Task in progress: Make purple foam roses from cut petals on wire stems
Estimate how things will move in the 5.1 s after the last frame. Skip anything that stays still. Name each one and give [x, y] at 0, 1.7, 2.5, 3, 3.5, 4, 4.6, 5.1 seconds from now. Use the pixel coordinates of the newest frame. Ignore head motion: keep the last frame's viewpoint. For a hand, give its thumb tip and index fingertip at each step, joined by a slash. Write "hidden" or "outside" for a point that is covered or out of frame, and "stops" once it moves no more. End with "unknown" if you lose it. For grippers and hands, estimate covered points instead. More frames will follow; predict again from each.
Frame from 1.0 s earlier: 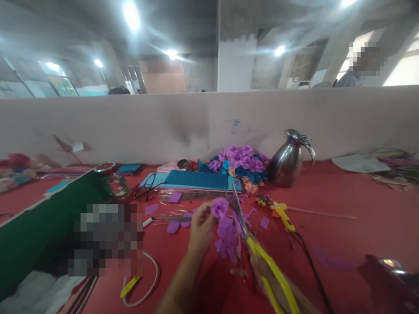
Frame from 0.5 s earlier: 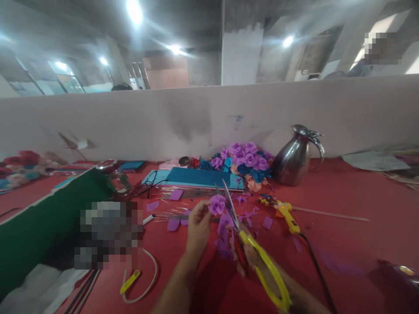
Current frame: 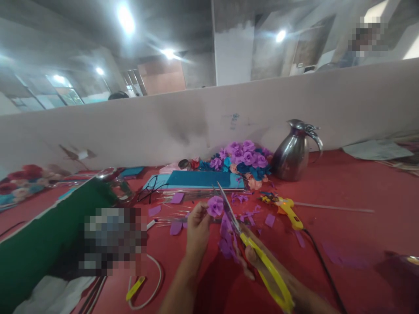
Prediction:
purple foam rose: [215, 207] [212, 204] [209, 205] [209, 204] [212, 206] [222, 205] [237, 205] [243, 214]
yellow-handled scissors: [247, 242] [250, 241] [250, 241] [250, 241] [261, 239] [279, 250] [284, 268] [284, 268]
left hand: [217, 209]/[214, 208] [213, 209]/[214, 202] [212, 208]/[212, 202] [212, 207]/[212, 202] [213, 209]/[213, 202] [222, 210]/[220, 210] [238, 219]/[236, 216] [240, 220]/[239, 218]
right hand: [244, 249]/[230, 227] [248, 243]/[235, 244] [246, 243]/[235, 238] [244, 242]/[239, 247] [256, 238]/[256, 233] [285, 255]/[279, 247] [238, 220]/[237, 215] [245, 222]/[242, 218]

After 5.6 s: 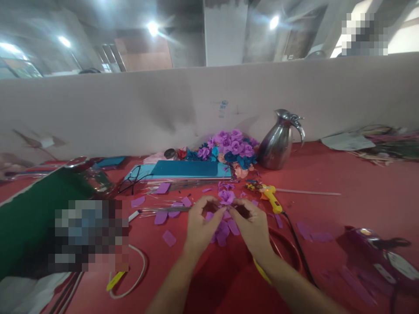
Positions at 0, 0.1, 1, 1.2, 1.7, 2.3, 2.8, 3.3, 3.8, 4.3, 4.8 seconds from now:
purple foam rose: [227, 198] [226, 198] [223, 204] [223, 205] [223, 207] [224, 207] [224, 205] [227, 203] [222, 205] [224, 210] [223, 209]
left hand: [225, 208]/[220, 205] [224, 207]/[221, 204] [211, 209]/[219, 213] [216, 214]/[220, 211] [212, 213]/[223, 216] [212, 209]/[220, 214] [213, 216]/[225, 218] [230, 213]/[232, 210] [220, 207]/[223, 206] [221, 210]/[225, 209] [224, 209]/[227, 206]
right hand: [229, 207]/[227, 204] [228, 207]/[227, 204] [224, 211]/[224, 210] [223, 211]/[225, 211] [224, 213]/[225, 212] [223, 213]/[225, 211] [223, 212]/[226, 213] [229, 212]/[228, 208] [231, 210]/[229, 207] [232, 206]/[232, 210] [235, 203]/[233, 210]

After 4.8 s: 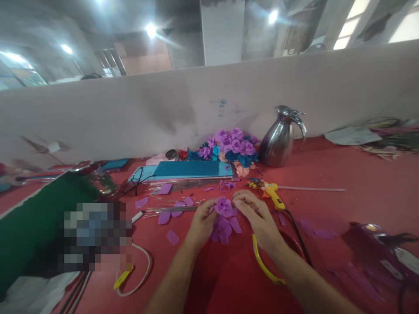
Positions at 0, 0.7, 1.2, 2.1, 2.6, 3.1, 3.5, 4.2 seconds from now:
purple foam rose: [225, 208] [225, 208] [227, 207] [232, 217] [235, 224] [234, 225] [228, 214] [223, 205]
left hand: [225, 208]/[228, 204] [226, 211]/[229, 204] [228, 209]/[231, 202] [230, 216]/[233, 219] [232, 220]/[236, 232] [232, 221]/[232, 235] [228, 213]/[231, 215] [224, 206]/[223, 201]
right hand: [236, 202]/[234, 209] [234, 203]/[234, 207] [234, 203]/[234, 209] [240, 208]/[235, 211] [239, 219]/[235, 221] [239, 219]/[233, 221] [240, 196]/[237, 196] [226, 211]/[224, 216]

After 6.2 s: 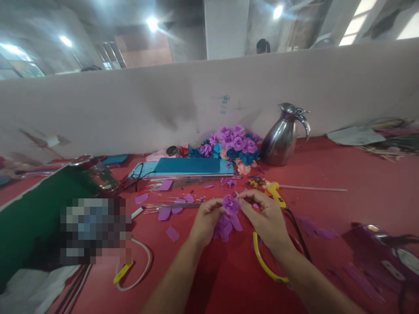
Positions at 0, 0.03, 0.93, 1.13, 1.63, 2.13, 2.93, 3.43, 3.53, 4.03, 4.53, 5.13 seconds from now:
purple foam rose: [230, 205] [230, 205] [226, 203] [225, 197] [225, 194] [228, 197] [223, 203] [222, 204] [220, 202] [228, 207] [215, 199] [202, 189]
left hand: [230, 208]/[231, 204] [230, 208]/[231, 203] [230, 205]/[230, 204] [228, 204]/[226, 202] [228, 204]/[225, 204] [231, 208]/[228, 204] [229, 207]/[227, 202] [226, 205]/[225, 199] [226, 204]/[224, 197] [228, 208]/[227, 207] [221, 202]/[218, 200] [208, 196]/[205, 201]
right hand: [241, 201]/[237, 201] [241, 201]/[238, 201] [236, 203]/[234, 208] [236, 200]/[235, 207] [229, 207]/[230, 205] [235, 207]/[232, 203] [239, 213]/[235, 210] [231, 207]/[232, 212] [232, 207]/[233, 214] [235, 203]/[233, 205] [234, 203]/[234, 208] [224, 214]/[223, 219]

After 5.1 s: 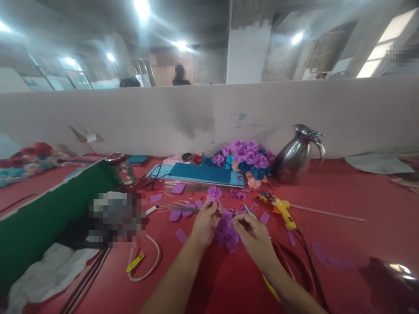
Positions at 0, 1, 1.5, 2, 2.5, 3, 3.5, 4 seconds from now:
purple foam rose: [214, 194] [215, 202] [190, 201] [184, 201] [193, 205] [214, 208] [194, 218] [189, 217]
left hand: [219, 202]/[216, 207] [217, 212]/[215, 217] [194, 207]/[192, 208] [189, 207]/[188, 209] [197, 212]/[197, 212] [218, 217]/[217, 215] [219, 223]/[219, 221] [215, 219]/[214, 216]
right hand: [234, 222]/[232, 227] [230, 226]/[224, 230] [217, 244]/[212, 242] [215, 230]/[212, 227] [225, 229]/[224, 228] [236, 214]/[233, 207] [228, 220]/[224, 213] [224, 221]/[223, 218]

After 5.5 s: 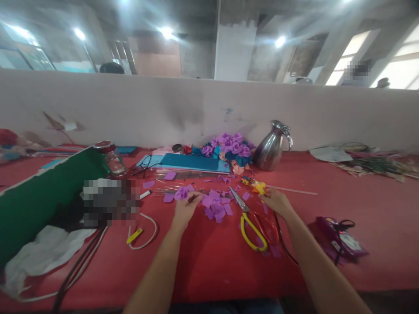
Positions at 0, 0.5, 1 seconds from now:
yellow hot glue gun: [260, 188] [253, 184] [227, 198]
purple foam petal: [205, 200] [196, 207] [195, 210]
left hand: [203, 196]/[202, 196] [192, 201]/[190, 201] [191, 206]/[191, 205]
right hand: [262, 196]/[265, 198] [251, 191]/[248, 193] [224, 211]/[228, 209]

